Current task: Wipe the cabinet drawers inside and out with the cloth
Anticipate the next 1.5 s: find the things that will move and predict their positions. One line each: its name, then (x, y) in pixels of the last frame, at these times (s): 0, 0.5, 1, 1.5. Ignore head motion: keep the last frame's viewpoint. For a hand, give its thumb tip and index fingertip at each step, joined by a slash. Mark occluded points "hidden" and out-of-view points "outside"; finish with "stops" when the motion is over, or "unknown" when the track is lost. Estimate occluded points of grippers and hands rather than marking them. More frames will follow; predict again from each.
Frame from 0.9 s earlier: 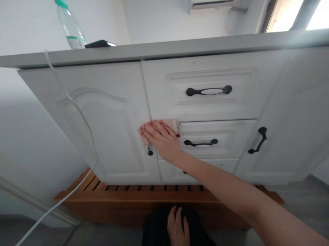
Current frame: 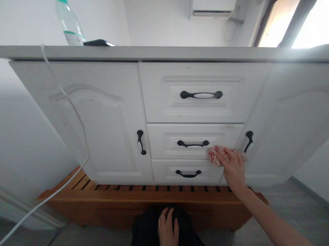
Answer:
pink cloth with red pattern: (221, 155) (169, 136) (157, 153) (209, 157)
right hand: (227, 160)/(216, 152) (173, 141)/(165, 131) (157, 160)/(148, 156) (214, 160)/(206, 153)

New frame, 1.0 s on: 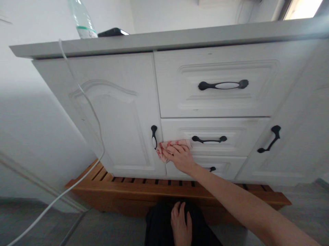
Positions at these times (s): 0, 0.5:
pink cloth with red pattern: (171, 149) (225, 154)
right hand: (170, 156)/(161, 152) (232, 157)/(223, 149)

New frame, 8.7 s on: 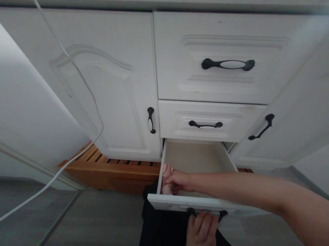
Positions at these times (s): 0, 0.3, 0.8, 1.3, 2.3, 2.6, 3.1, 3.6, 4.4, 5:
pink cloth with red pattern: hidden (148, 188) (209, 207) (220, 179) (231, 149) (192, 146) (168, 154) (169, 145) (216, 158) (156, 159)
white drawer with black handle: (206, 208) (205, 209) (203, 210) (201, 199) (194, 153) stops
left hand: (208, 226)/(214, 219) (208, 225)/(212, 218) (205, 228)/(210, 224) (202, 212)/(207, 205) (184, 182)/(189, 167) (177, 196)/(177, 183) (176, 194)/(177, 184) (178, 193)/(179, 184) (178, 194)/(178, 184) (178, 194)/(177, 186)

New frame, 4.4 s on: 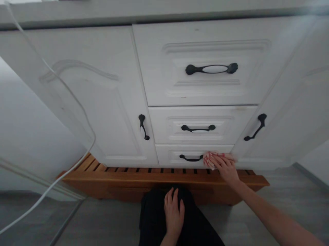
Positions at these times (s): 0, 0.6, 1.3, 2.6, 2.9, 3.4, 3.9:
pink cloth with red pattern: (215, 160) (153, 165) (214, 165) (248, 209) (247, 218) (228, 202) (232, 208)
left hand: (178, 200)/(177, 190) (177, 200)/(177, 192) (178, 199)/(178, 189) (179, 200)/(179, 191) (226, 222)/(216, 202) (233, 220)/(214, 197) (236, 210)/(226, 194)
right hand: (217, 166)/(208, 160) (150, 173)/(144, 170) (214, 172)/(204, 172) (249, 206)/(244, 198) (252, 206)/(238, 205) (236, 212)/(230, 193) (238, 216)/(231, 203)

